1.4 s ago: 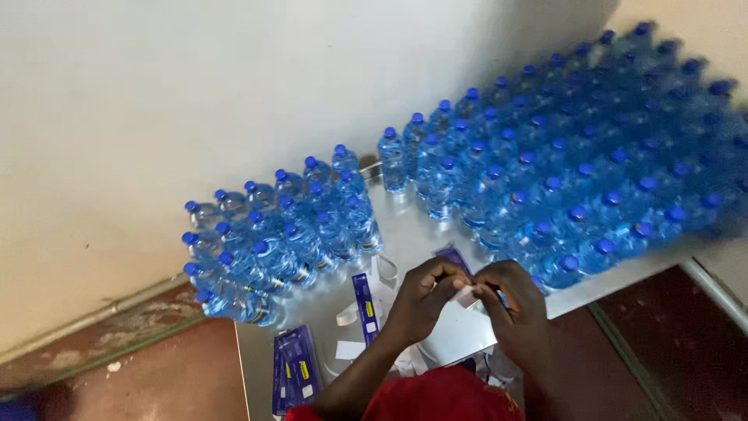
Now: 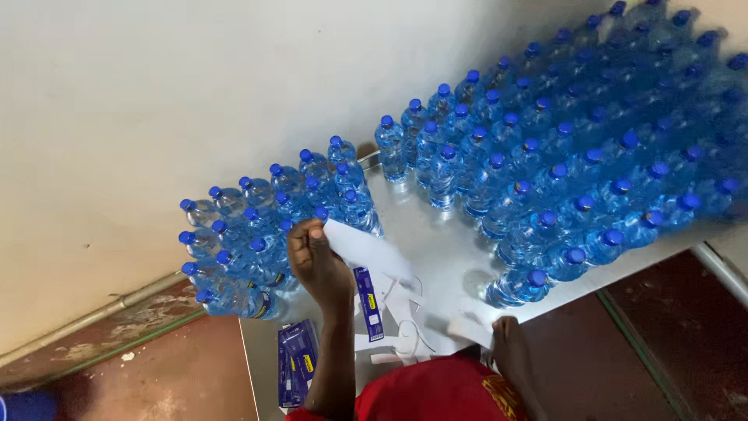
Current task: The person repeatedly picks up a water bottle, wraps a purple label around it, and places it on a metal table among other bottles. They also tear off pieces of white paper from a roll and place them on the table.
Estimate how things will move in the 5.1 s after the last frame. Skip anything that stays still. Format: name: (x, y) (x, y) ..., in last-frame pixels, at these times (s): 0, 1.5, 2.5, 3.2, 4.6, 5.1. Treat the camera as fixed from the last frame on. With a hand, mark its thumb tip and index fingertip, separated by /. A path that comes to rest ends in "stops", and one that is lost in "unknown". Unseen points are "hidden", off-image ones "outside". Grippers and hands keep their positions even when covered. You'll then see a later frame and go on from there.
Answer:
water bottle with blue cap: (515, 288) (515, 288) (515, 288) (436, 256) (438, 255) (367, 290)
purple bottle label: (365, 249) (460, 269) (439, 282) (433, 281) (437, 291) (379, 334)
left hand: (321, 236)/(326, 232) (445, 274)/(438, 268) (419, 268)/(416, 275) (419, 267)/(418, 272) (416, 260)/(426, 264) (345, 280)/(368, 283)
right hand: (491, 319)/(498, 328) (479, 269)/(488, 269) (460, 273)/(464, 280) (453, 274)/(452, 277) (431, 247)/(421, 232) (355, 314)/(350, 270)

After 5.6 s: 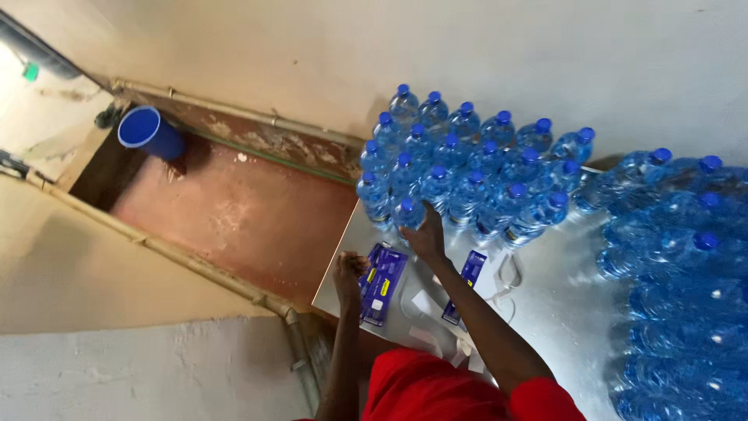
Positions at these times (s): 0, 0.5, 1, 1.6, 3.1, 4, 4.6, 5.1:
water bottle with blue cap: (411, 225) (397, 212) stops
purple bottle label: (466, 284) (466, 284) (466, 294) (462, 292) (564, 341) (620, 293) (627, 358) (650, 373)
left hand: (340, 248)/(358, 250) (375, 226)/(356, 220) (434, 245)/(435, 241) (509, 261)/(509, 265) (608, 314)/(598, 316) (551, 252)/(540, 244) (676, 358)/(657, 361) (711, 391)/(713, 381)
right hand: (391, 227)/(421, 195) (405, 230)/(431, 211) (468, 260)/(476, 260) (498, 275)/(498, 272) (617, 338)/(606, 343) (674, 361)/(692, 353) (693, 398)/(686, 395) (687, 391)/(671, 391)

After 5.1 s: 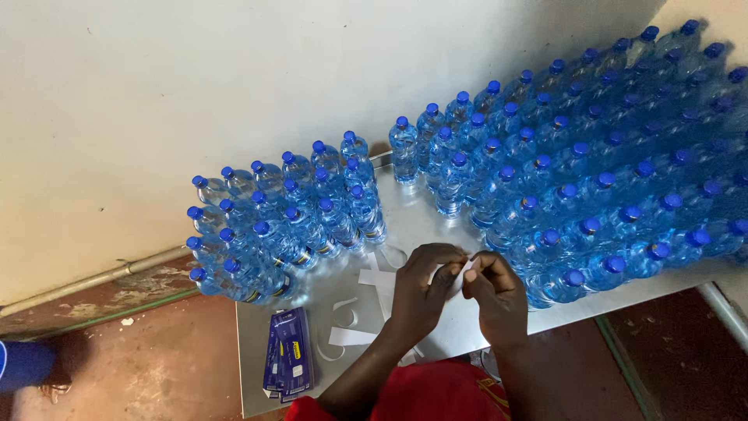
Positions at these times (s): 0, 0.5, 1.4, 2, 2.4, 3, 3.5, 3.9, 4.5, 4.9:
water bottle with blue cap: (554, 288) (554, 288) (554, 288) (554, 288) (554, 288) (551, 281) (457, 298) (438, 271) stops
purple bottle label: (459, 278) (470, 253) (478, 282) (426, 237) (398, 224) (541, 284) (523, 310) (433, 254) (436, 295) (440, 296)
white backing paper strip: hidden hidden hidden (479, 270) (495, 314) hidden hidden hidden (482, 293) (482, 293)
left hand: (457, 271)/(464, 261) (434, 255)/(435, 251) (476, 276)/(475, 283) (369, 233)/(383, 236) (406, 241)/(411, 243) (553, 324)/(527, 275) (481, 273)/(451, 258) (451, 266)/(435, 249) (423, 284)/(420, 291) (420, 282)/(417, 289)
right hand: (470, 276)/(468, 283) (500, 270)/(503, 270) (489, 289)/(482, 272) (524, 293)/(518, 305) (506, 337)/(526, 322) (565, 325)/(572, 325) (528, 306)/(537, 317) (455, 256)/(458, 260) (459, 291)/(464, 292) (468, 292)/(472, 291)

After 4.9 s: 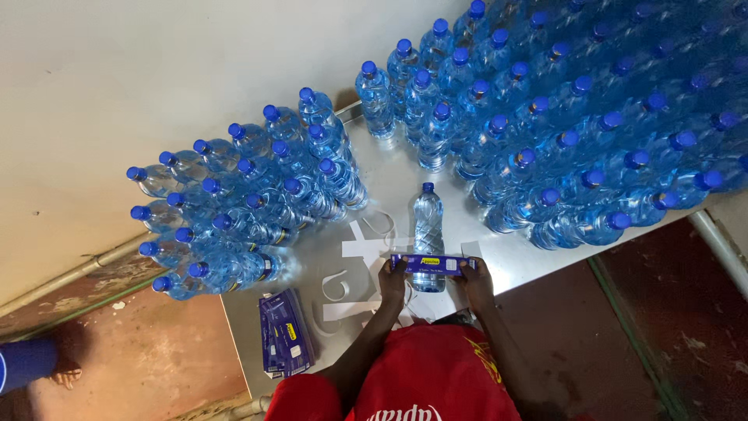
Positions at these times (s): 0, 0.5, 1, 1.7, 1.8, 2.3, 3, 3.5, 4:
water bottle with blue cap: (428, 237) (428, 237) (428, 237) (422, 235) (421, 236) (418, 240) (422, 243) (421, 258) (287, 269)
purple bottle label: (431, 264) (428, 265) (425, 267) (424, 266) (421, 266) (419, 268) (414, 278) (422, 304) hidden
left hand: (408, 253)/(407, 259) (403, 255)/(399, 260) (400, 253)/(399, 259) (407, 248)/(406, 253) (404, 249)/(404, 251) (413, 269)/(415, 266) (392, 256)/(393, 258) (411, 257)/(423, 256) (277, 325)/(262, 333)
right hand: (460, 258)/(464, 255) (455, 257)/(461, 259) (453, 260)/(456, 258) (443, 256)/(447, 256) (441, 258)/(443, 257) (441, 264)/(436, 255) (392, 232)/(424, 229) (416, 249)/(400, 238) (260, 294)/(266, 253)

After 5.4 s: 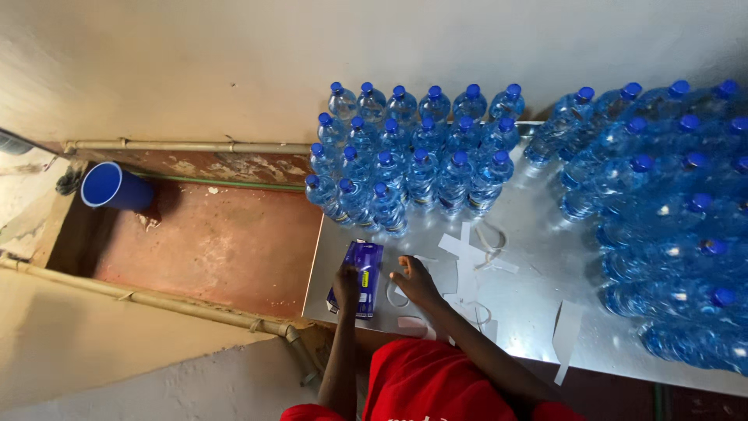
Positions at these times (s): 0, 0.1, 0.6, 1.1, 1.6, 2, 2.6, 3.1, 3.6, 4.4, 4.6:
stack of purple labels: (360, 278) (361, 279) (360, 280) (367, 279) (372, 285) (388, 296) (513, 312) (546, 316) (575, 324) stops
purple bottle label: hidden hidden hidden hidden hidden hidden hidden (604, 296) (612, 313) (654, 310) (673, 324)
left hand: (357, 262)/(359, 265) (351, 263)/(352, 265) (406, 282)/(408, 276) (396, 268)/(357, 251) (395, 269)/(374, 261) (410, 284)/(403, 274) (550, 300)/(537, 286) (580, 306)/(543, 291) (612, 305)/(609, 305) (646, 312)/(641, 307) (677, 325)/(674, 326)
right hand: (381, 274)/(393, 256) (383, 275)/(394, 256) (395, 256)/(399, 255) (382, 276)/(391, 270) (363, 284)/(366, 275) (374, 292)/(393, 276) (504, 309)/(510, 298) (615, 305)/(607, 298) (632, 325)/(622, 328) (640, 326)/(665, 303) (664, 330)/(697, 321)

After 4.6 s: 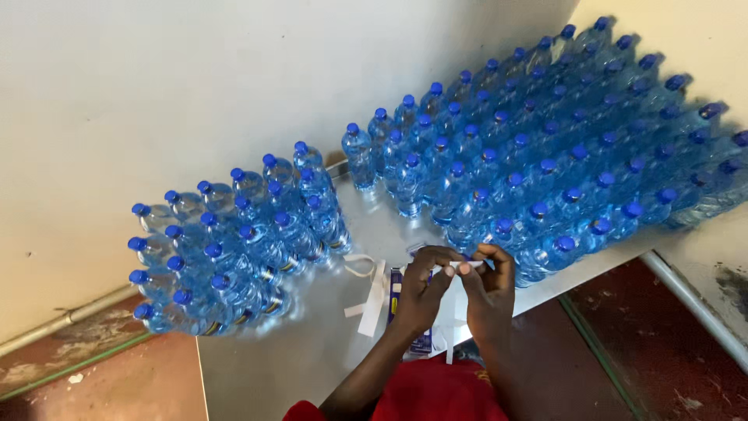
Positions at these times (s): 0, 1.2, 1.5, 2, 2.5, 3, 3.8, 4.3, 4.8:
water bottle with blue cap: (410, 187) (410, 187) (410, 187) (410, 187) (410, 187) (410, 187) (410, 187) (412, 185) (402, 223)
purple bottle label: (463, 265) (448, 243) (428, 241) (500, 289) (480, 286) (466, 268) (445, 242) (426, 244) (412, 224)
left hand: (455, 267)/(457, 269) (475, 271)/(483, 266) (403, 224)/(413, 215) (500, 282)/(503, 269) (467, 249)/(470, 255) (479, 318)/(479, 299) (438, 247)/(446, 256) (430, 190)/(398, 177) (418, 229)/(407, 218)
right hand: (467, 273)/(482, 253) (489, 279)/(493, 263) (508, 328)/(499, 325) (511, 294)/(507, 294) (502, 278)/(499, 272) unknown

